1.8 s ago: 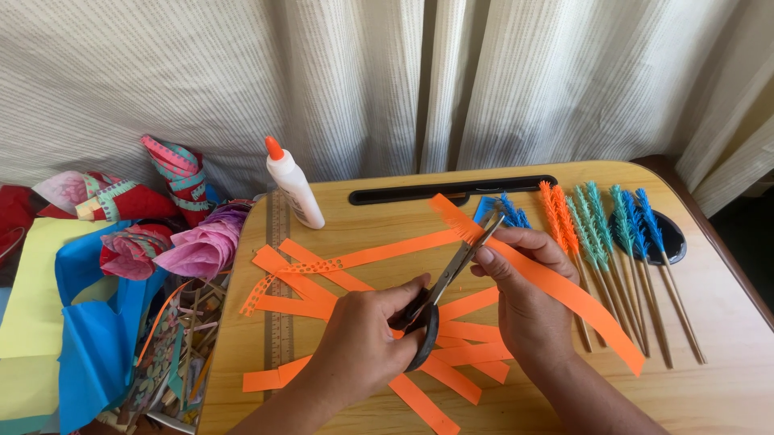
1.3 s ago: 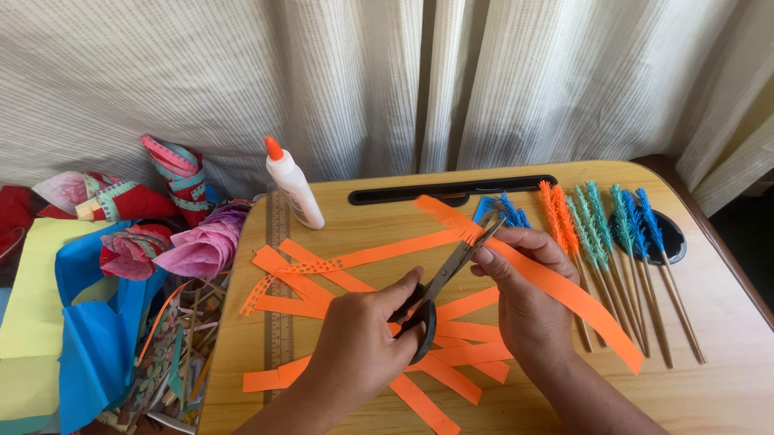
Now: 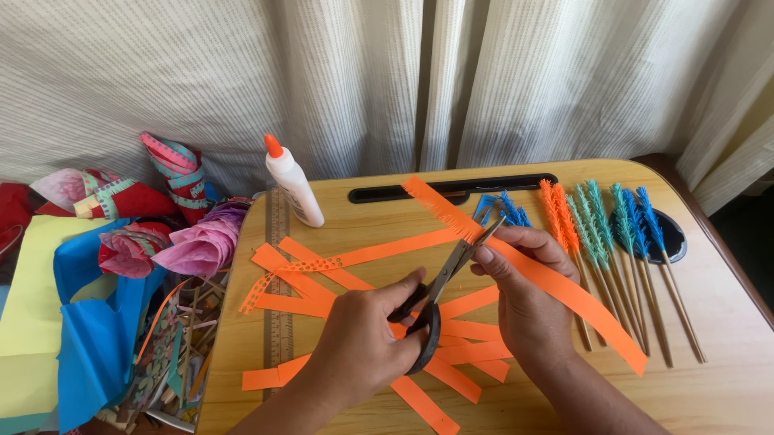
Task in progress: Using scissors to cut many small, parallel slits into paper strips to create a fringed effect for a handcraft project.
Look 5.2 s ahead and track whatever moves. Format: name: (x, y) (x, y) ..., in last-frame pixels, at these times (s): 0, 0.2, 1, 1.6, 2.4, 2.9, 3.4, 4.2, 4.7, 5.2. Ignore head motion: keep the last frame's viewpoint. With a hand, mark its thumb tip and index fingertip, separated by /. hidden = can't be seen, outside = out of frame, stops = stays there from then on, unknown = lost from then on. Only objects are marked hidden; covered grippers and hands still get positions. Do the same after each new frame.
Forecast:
left hand: (427, 327)/(424, 270) (426, 325)/(430, 278) (426, 325)/(426, 274) (427, 325)/(420, 272) (430, 326)/(435, 285) (421, 326)/(427, 275) (421, 320)/(420, 270) (420, 323)/(420, 270) (428, 326)/(420, 268) (429, 323)/(428, 274)

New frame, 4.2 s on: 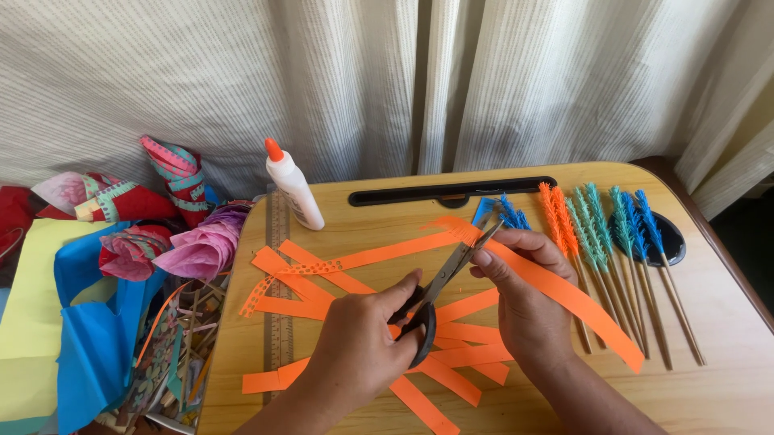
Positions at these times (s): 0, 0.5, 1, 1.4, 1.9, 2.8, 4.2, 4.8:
left hand: (420, 326)/(420, 272) (428, 328)/(420, 271) (430, 326)/(428, 277) (430, 325)/(425, 276) (431, 327)/(433, 282) (423, 326)/(422, 273) (426, 324)/(422, 271) (427, 326)/(431, 284)

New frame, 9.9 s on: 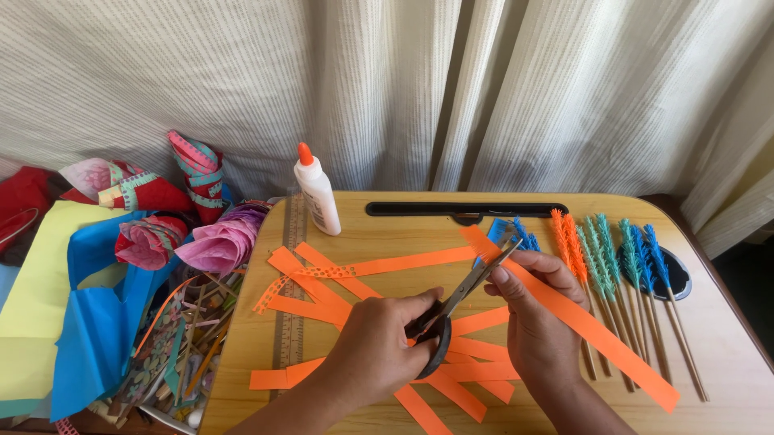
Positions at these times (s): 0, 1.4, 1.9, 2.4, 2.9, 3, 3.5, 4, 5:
left hand: (442, 334)/(445, 297) (442, 340)/(432, 280) (439, 338)/(439, 288) (437, 335)/(443, 292) (435, 332)/(436, 286) (441, 337)/(435, 289) (440, 339)/(441, 294) (438, 335)/(445, 306) (435, 333)/(431, 291)

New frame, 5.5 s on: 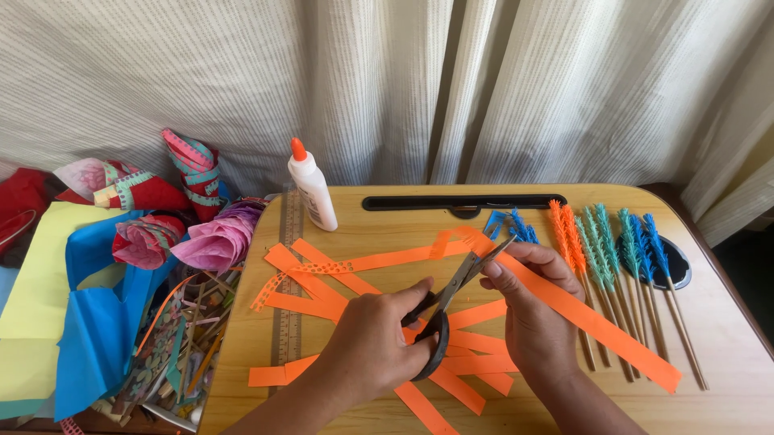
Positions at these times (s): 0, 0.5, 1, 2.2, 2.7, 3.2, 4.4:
black-handled scissors: (447, 294) (449, 294) (448, 295) (394, 258) (411, 275) (416, 279) (419, 287)
orange paper strip with fringed end: (542, 288) (540, 286) (540, 286) (507, 309) (503, 296) (474, 305) (473, 320)
left hand: (439, 335)/(435, 288) (437, 329)/(443, 296) (434, 329)/(436, 284) (412, 298)/(402, 272) (417, 316)/(417, 287) (414, 323)/(418, 294) (417, 324)/(416, 307)
right hand: (490, 269)/(506, 254) (492, 268)/(508, 253) (491, 268)/(506, 252) (464, 308)/(463, 295) (460, 311)/(459, 284) (464, 315)/(455, 301) (436, 338)/(437, 317)

